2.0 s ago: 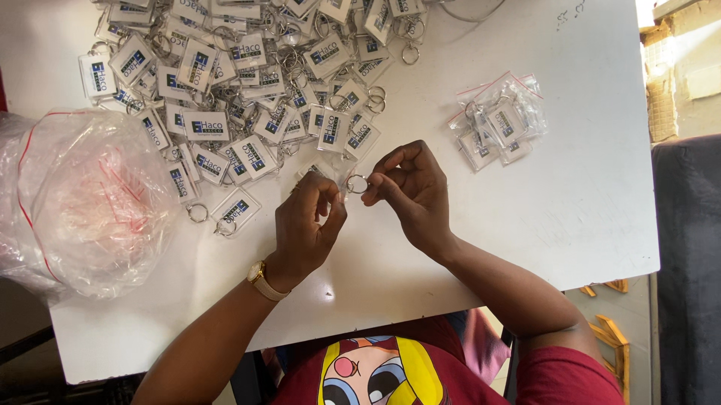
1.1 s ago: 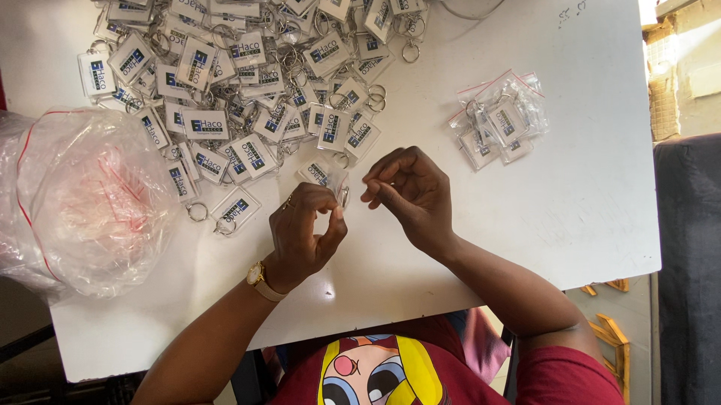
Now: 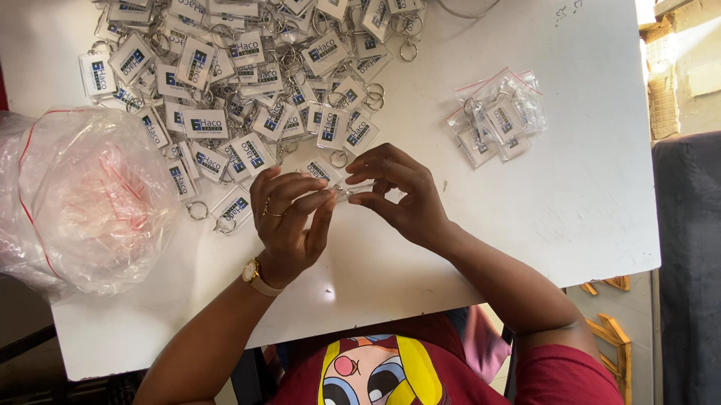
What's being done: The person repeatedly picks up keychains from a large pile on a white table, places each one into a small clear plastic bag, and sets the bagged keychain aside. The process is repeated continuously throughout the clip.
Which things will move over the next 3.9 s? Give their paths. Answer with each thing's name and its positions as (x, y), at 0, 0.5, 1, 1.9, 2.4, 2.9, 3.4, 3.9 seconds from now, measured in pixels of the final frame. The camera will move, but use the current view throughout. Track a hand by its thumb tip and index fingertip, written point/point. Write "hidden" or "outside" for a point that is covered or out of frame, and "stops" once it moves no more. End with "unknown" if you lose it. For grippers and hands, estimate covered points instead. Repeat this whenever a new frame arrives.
clear Haco keychain: (342, 195) (346, 200) (346, 203) (345, 207) (348, 192) (362, 194) (373, 149) (482, 134)
small clear zip bag: (347, 192) (348, 199) (346, 201) (347, 203) (350, 189) (360, 184) (366, 138) (478, 124)
left hand: (335, 197)/(334, 191) (339, 198)/(342, 194) (339, 201)/(340, 196) (346, 201)/(346, 208) (336, 189)/(333, 198) (352, 193)/(350, 178) (335, 181)/(334, 183) (343, 187)/(341, 186)
right hand: (346, 194)/(347, 176) (357, 190)/(355, 188) (353, 190)/(349, 192) (350, 202)/(352, 201) (361, 182)/(361, 180) (378, 158)/(378, 162) (388, 155)/(390, 142) (495, 125)/(509, 126)

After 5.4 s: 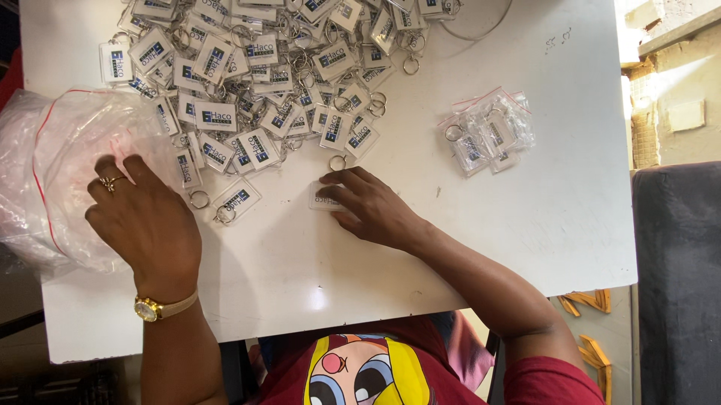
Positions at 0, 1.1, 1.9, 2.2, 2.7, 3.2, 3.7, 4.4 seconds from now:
clear Haco keychain: (329, 197) (340, 202) (351, 184) (422, 117) (358, 146) (358, 146) (401, 141) (408, 148)
bunch of small clear zip bags: hidden hidden (174, 218) (323, 213) (318, 217) (336, 227) (345, 227) (345, 227)
left hand: (144, 187)/(128, 161) (126, 200)/(104, 164) (150, 242)/(119, 228) (301, 229)/(288, 208) (246, 257)/(226, 230) (325, 258)/(296, 204) (356, 211)/(338, 174) (323, 165)/(320, 167)
right hand: (334, 210)/(320, 197) (343, 219)/(335, 169) (351, 204)/(355, 150) (428, 136)/(438, 93) (386, 176)/(389, 123) (364, 216)/(353, 179) (418, 149)/(401, 119) (387, 160)/(379, 140)

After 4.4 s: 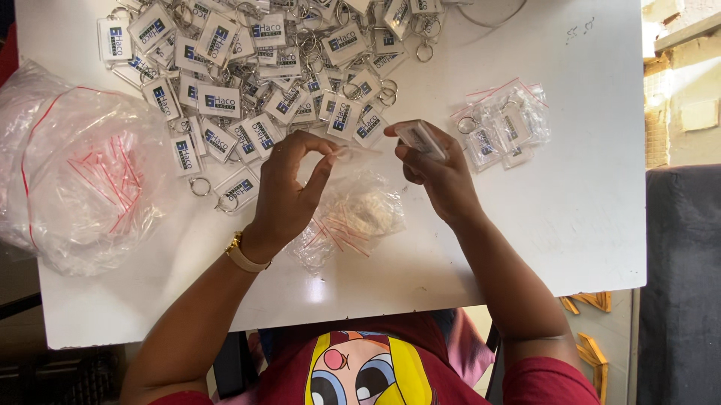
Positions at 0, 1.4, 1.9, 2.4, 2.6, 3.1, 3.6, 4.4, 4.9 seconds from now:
clear Haco keychain: (420, 141) (393, 175) (385, 182) (382, 180) (369, 183) (363, 206) (371, 189) (368, 189) (341, 181)
small clear zip bag: (358, 161) (362, 173) (357, 177) (350, 173) (347, 181) (357, 193) (364, 187) (363, 184) (344, 169)
left hand: (332, 156)/(329, 158) (362, 189)/(358, 176) (352, 179)/(360, 176) (338, 171)/(342, 172) (335, 168)/(337, 171) (338, 172)/(345, 165) (345, 177)/(345, 175) (353, 183)/(352, 187) (338, 169)/(340, 170)
right hand: (398, 152)/(390, 131) (353, 187)/(377, 170) (362, 185)/(381, 170) (365, 186)/(378, 164) (348, 207)/(358, 163) (358, 190)/(363, 183) (372, 170)/(380, 171) (368, 176)/(383, 177) (365, 181)/(379, 161)

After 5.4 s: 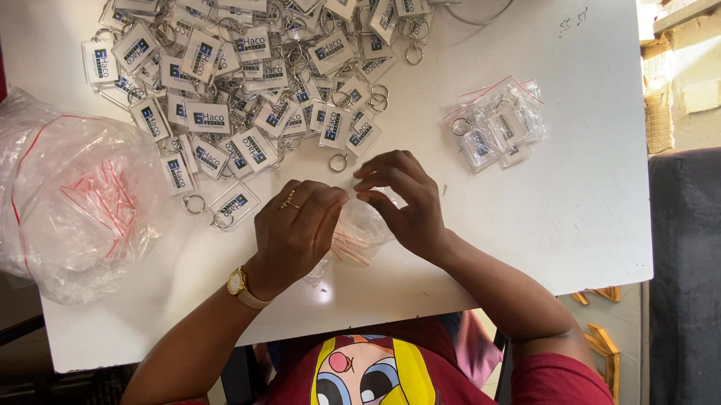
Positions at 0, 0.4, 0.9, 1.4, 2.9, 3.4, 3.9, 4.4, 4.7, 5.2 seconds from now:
clear Haco keychain: (348, 199) (361, 204) (347, 205) (349, 204) (336, 202) (531, 78) (524, 117) stops
small clear zip bag: (349, 191) (357, 196) (346, 200) (349, 199) (332, 185) (534, 57) (523, 108) stops
left hand: (340, 195)/(345, 197) (332, 186)/(334, 186) (326, 199)/(328, 200) (336, 194)/(338, 194) (298, 163)/(316, 169) (300, 152)/(298, 153) (306, 164)/(298, 151) (243, 171)/(214, 140) (238, 179)/(204, 174) (249, 208)/(220, 181)
right hand: (354, 193)/(356, 187) (375, 176)/(375, 173) (355, 193)/(360, 189) (357, 197)/(360, 190) (348, 209)/(349, 197) (542, 78)/(550, 84) (553, 109)/(556, 104) (493, 116)/(479, 117) (346, 191)/(346, 191) (348, 191)/(349, 189)

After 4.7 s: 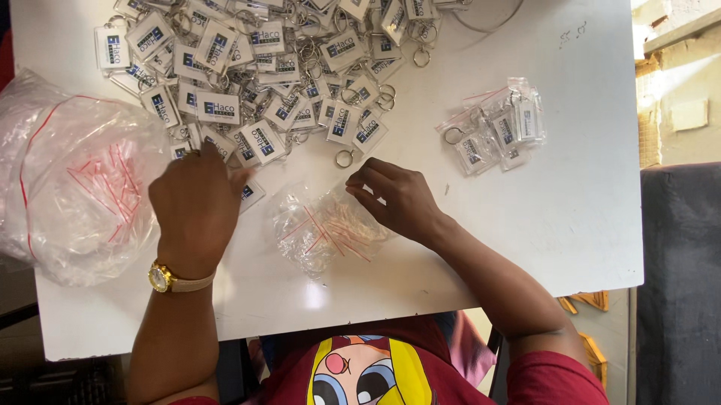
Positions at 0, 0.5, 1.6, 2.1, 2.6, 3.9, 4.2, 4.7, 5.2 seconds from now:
clear Haco keychain: (246, 194) hidden (277, 163) (286, 163) (331, 195) (360, 214) (360, 221) (382, 202) (358, 187)
small clear zip bag: hidden hidden (330, 184) (342, 178) (360, 174) (358, 181) (354, 172) (335, 157) (334, 161)
left hand: (245, 170)/(211, 163) (254, 199)/(227, 171) (299, 178)/(295, 168) (323, 165)/(311, 151) (364, 195)/(362, 186) (370, 207)/(363, 200) (348, 207)/(360, 195) (338, 193)/(331, 173) (355, 193)/(354, 184)
right hand: (353, 185)/(352, 186) (355, 185)/(356, 183) (347, 193)/(344, 183) (359, 187)/(360, 183) (362, 188)/(367, 184) (366, 210)/(370, 205) (361, 213)/(361, 210) (392, 205)/(393, 209) (383, 183)/(376, 174)

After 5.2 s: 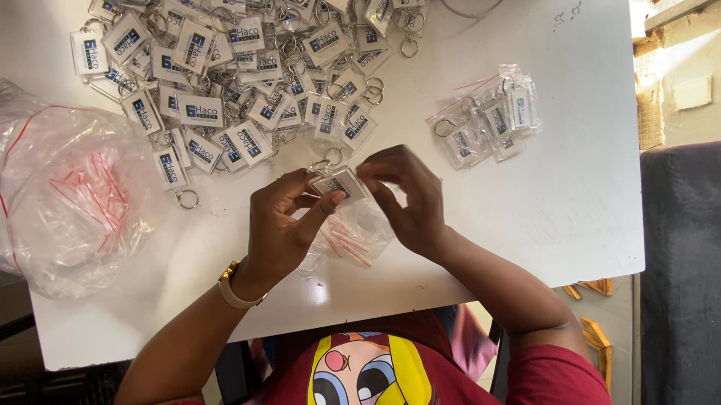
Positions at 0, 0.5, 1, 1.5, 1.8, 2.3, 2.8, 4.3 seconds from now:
clear Haco keychain: (339, 187) (345, 177) (343, 163) (359, 180) (356, 189) (354, 183) (365, 172) (390, 152)
left hand: (342, 191)/(341, 182) (347, 188)/(342, 177) (329, 178)/(332, 166) (347, 192)/(342, 179) (341, 194)/(339, 194) (343, 191)/(339, 189) (340, 184)/(340, 173) (326, 169)/(323, 170)
right hand: (369, 179)/(362, 170) (354, 189)/(361, 186) (367, 169)/(374, 146) (364, 182)/(371, 177) (366, 183)/(372, 176) (359, 184)/(366, 166) (363, 174)/(371, 163) (368, 168)/(368, 153)

